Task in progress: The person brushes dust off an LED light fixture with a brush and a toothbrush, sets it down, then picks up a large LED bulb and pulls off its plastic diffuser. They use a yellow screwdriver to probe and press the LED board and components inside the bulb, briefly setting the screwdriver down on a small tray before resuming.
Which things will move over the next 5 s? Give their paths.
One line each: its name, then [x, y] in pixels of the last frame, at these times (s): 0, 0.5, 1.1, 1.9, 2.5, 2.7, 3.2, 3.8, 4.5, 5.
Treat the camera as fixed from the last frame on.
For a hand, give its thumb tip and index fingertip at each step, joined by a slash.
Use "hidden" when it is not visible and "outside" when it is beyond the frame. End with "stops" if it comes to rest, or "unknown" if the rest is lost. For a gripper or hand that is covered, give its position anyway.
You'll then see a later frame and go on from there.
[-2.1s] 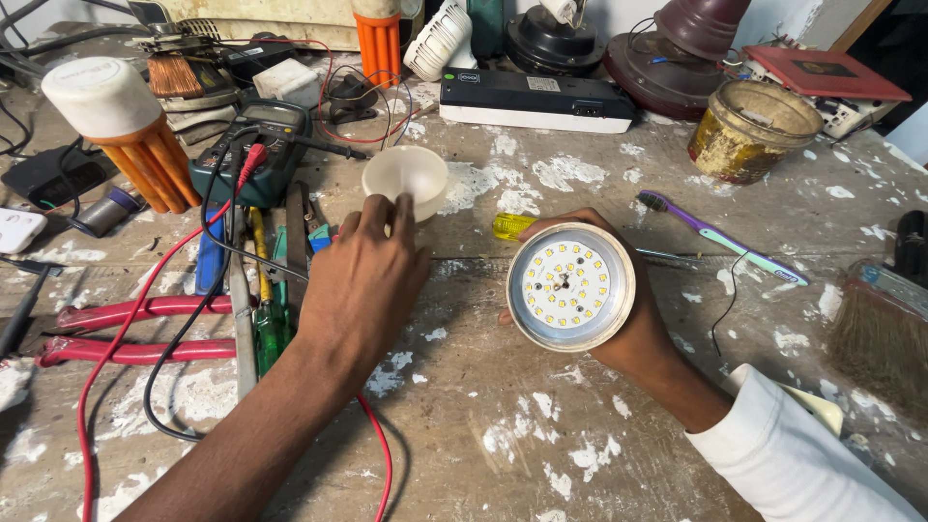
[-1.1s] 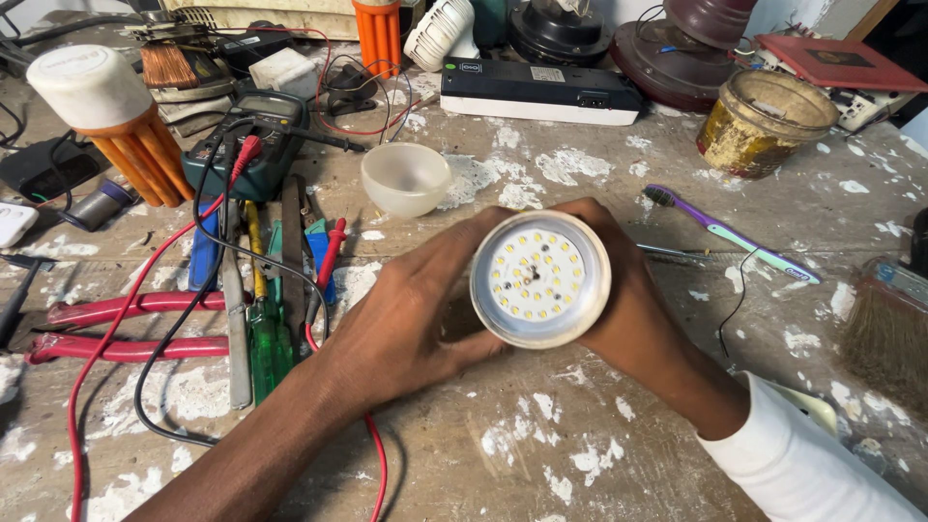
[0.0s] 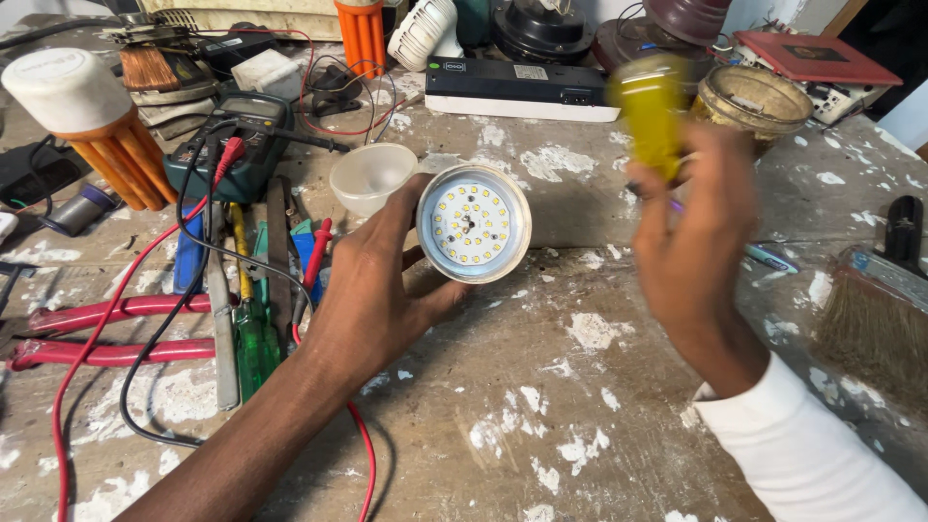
LED bulb body with round LED board: [474, 225] [496, 238] [499, 245] [519, 258] [509, 248] [515, 256] [512, 254] [514, 255] [509, 240] [509, 241]
yellow-handled screwdriver: [652, 128] [781, 180] [717, 201] [689, 233] [772, 208] [749, 214] [725, 223] [719, 227] [694, 229] [702, 188]
left hand: [464, 291]/[428, 176] [476, 295]/[450, 183] [475, 302]/[454, 188] [472, 304]/[479, 203] [496, 310]/[470, 168] [497, 317]/[480, 185] [497, 312]/[476, 184] [494, 308]/[480, 186] [493, 296]/[476, 173] [494, 295]/[474, 170]
right hand: [641, 159]/[668, 134] [777, 209]/[807, 172] [724, 210]/[763, 179] [640, 236]/[672, 208] [787, 222]/[790, 186] [770, 231]/[774, 193] [730, 248]/[729, 196] [714, 246]/[725, 196] [653, 233]/[684, 194] [680, 205]/[673, 174]

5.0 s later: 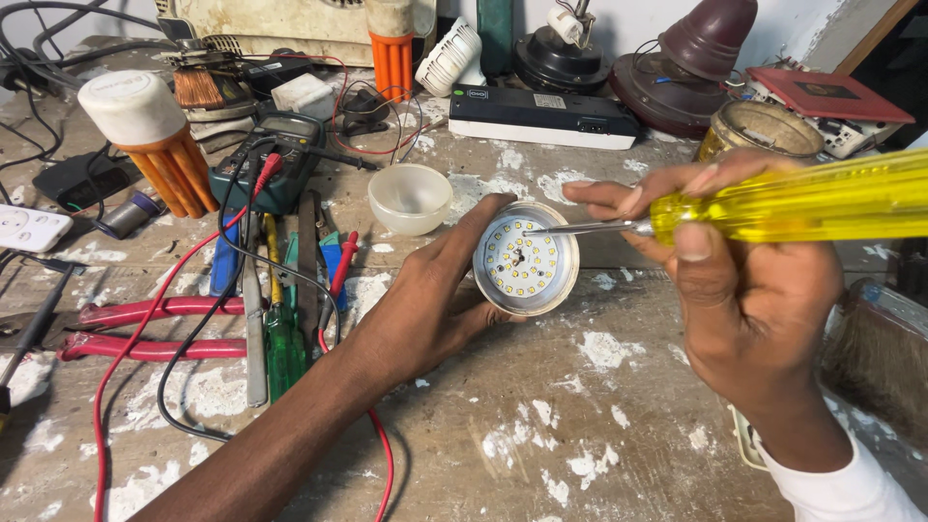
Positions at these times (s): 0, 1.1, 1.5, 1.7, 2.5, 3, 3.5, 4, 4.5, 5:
yellow-handled screwdriver: [710, 216] [725, 220] [721, 194] [728, 176] [728, 149] [719, 138] [715, 131] [720, 139] [720, 133] [723, 154]
left hand: [509, 311]/[494, 191] [507, 311]/[492, 192] [511, 313]/[492, 194] [516, 312]/[504, 193] [520, 317]/[513, 198] [520, 316]/[500, 189] stops
right hand: [691, 230]/[684, 202] [693, 225]/[879, 133] [690, 207]/[794, 131] [677, 183]/[724, 134] [646, 164]/[778, 41] [683, 154]/[714, 102] [693, 160]/outside [714, 171]/outside [728, 169]/outside [739, 167]/outside

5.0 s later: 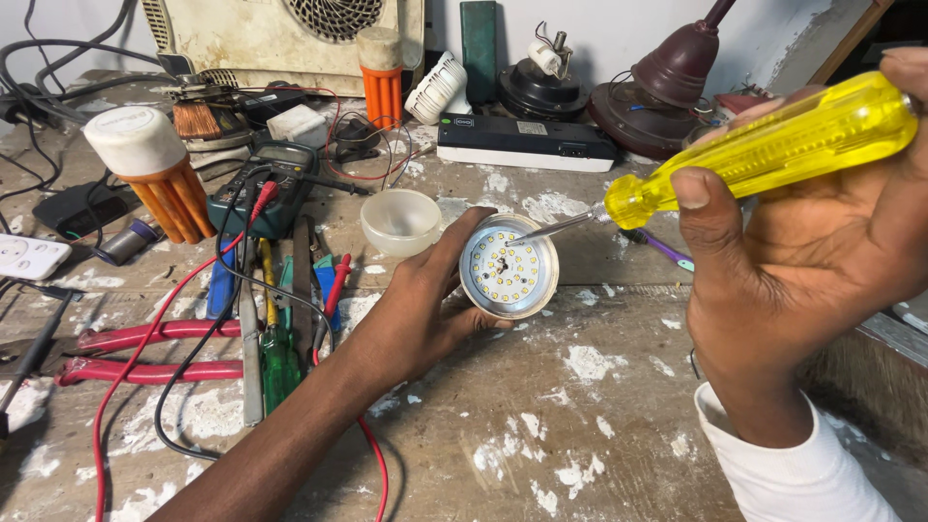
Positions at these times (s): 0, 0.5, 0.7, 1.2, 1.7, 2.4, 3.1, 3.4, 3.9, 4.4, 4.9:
yellow-handled screwdriver: [684, 180] [692, 165] [690, 166] [696, 176] [699, 166] [686, 172] [689, 166] [691, 177] [695, 172] [696, 177] [684, 163]
right hand: [699, 191]/outside [705, 180]/[908, 83] [699, 183]/[871, 88] [693, 187]/[882, 98] [691, 190]/[891, 102] [688, 188]/[912, 90] [680, 191]/[899, 95] [689, 188]/[910, 96] [696, 185]/[892, 112] [710, 181]/[908, 92] [699, 175]/[892, 73]

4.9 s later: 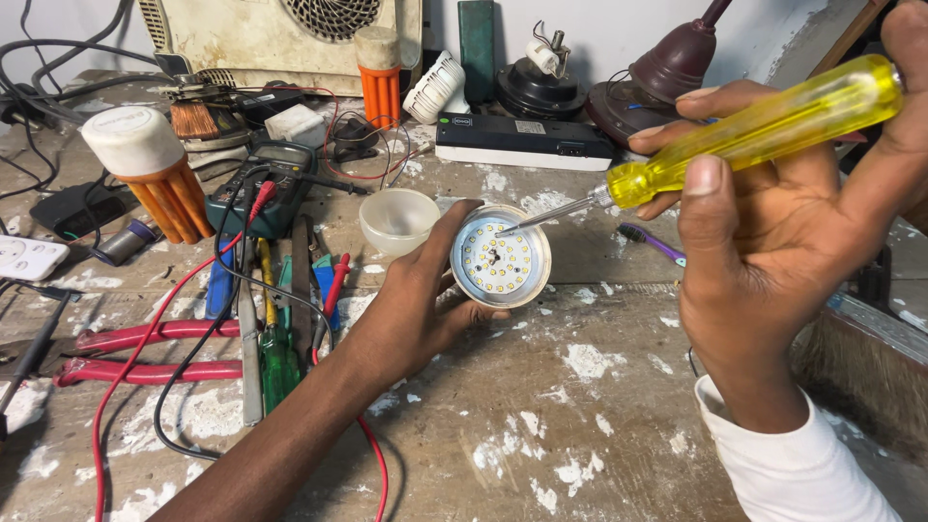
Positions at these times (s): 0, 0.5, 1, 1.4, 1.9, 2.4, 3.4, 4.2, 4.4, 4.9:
LED bulb body with round LED board: [500, 257] [504, 261] [506, 264] [518, 279] [494, 249] [489, 260] stops
yellow-handled screwdriver: [682, 161] [687, 170] [694, 163] [663, 184] [673, 145] [664, 178] [674, 195] [637, 233] [623, 240] [632, 245]
left hand: [501, 319]/[473, 202] [494, 318]/[472, 202] [493, 319]/[473, 205] [496, 329]/[497, 221] [480, 302]/[459, 191] [478, 308]/[464, 208] stops
right hand: [697, 173]/[888, 72] [697, 183]/[887, 95] [697, 158]/[905, 66] [659, 167]/[756, 94] [717, 138]/[725, 98] [641, 170]/[671, 146] [642, 184]/[683, 165] [576, 238]/[640, 192] [558, 255]/[608, 184] [572, 259]/[633, 221]

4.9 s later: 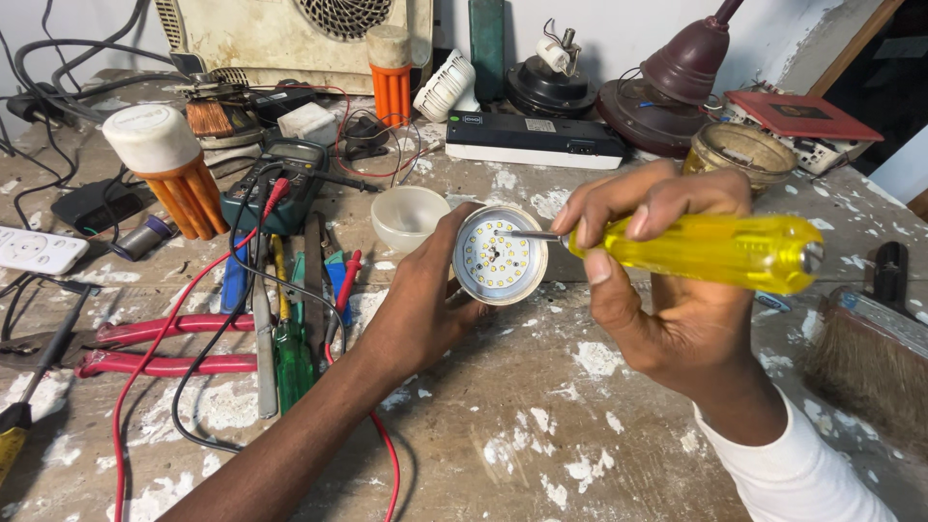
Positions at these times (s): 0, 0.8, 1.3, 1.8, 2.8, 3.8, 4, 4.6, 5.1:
yellow-handled screwdriver: [645, 242] [646, 222] [642, 231] [651, 219] [666, 194] [665, 202] [660, 219] [655, 205] [660, 226]
right hand: [585, 256]/[646, 218] [587, 233]/[639, 176] [575, 250]/[626, 212] [603, 224]/[659, 178] [621, 201]/[675, 147] [617, 206]/[682, 158] [602, 225]/[672, 197] [602, 215]/[678, 150] [574, 249]/[663, 198]

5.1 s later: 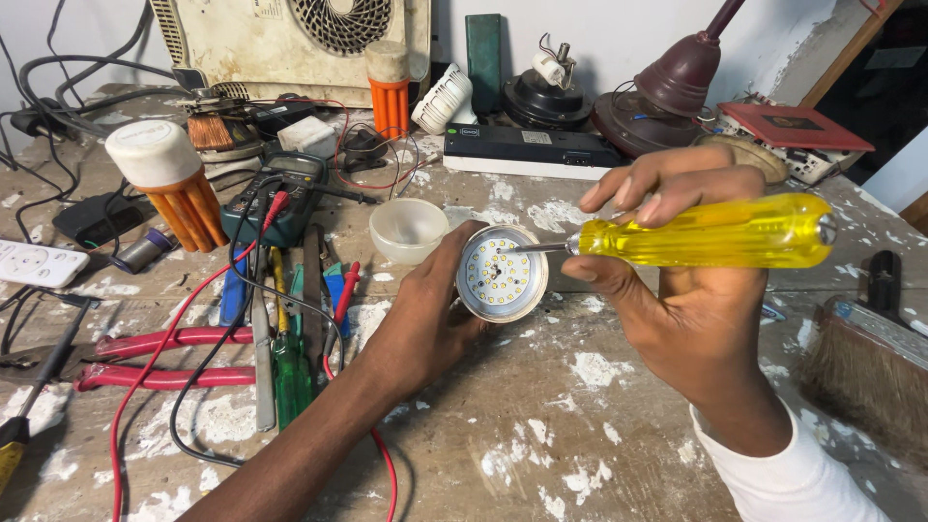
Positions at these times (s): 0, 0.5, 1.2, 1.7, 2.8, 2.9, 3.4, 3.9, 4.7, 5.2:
LED bulb body with round LED board: [502, 273] [498, 269] [497, 266] [501, 269] [512, 280] [512, 278] [510, 285] stops
yellow-handled screwdriver: [652, 239] [659, 224] [643, 248] [658, 225] [577, 258] [582, 253] [560, 270] [529, 301] [556, 273] [523, 301]
left hand: [488, 320]/[476, 221] [485, 317]/[472, 217] [485, 316]/[470, 217] [484, 319]/[473, 220] [503, 332]/[491, 228] [506, 327]/[493, 226] [506, 330]/[489, 235] [505, 337]/[495, 238] [500, 331]/[483, 237] [501, 337]/[486, 240]
right hand: [569, 261]/[655, 212] [589, 230]/[659, 132] [561, 263]/[643, 191] [597, 226]/[676, 143] [532, 269]/[538, 254] [530, 269]/[532, 252] [517, 268]/[530, 258] [532, 292]/[519, 256] [514, 266]/[527, 266] [532, 289]/[519, 256]

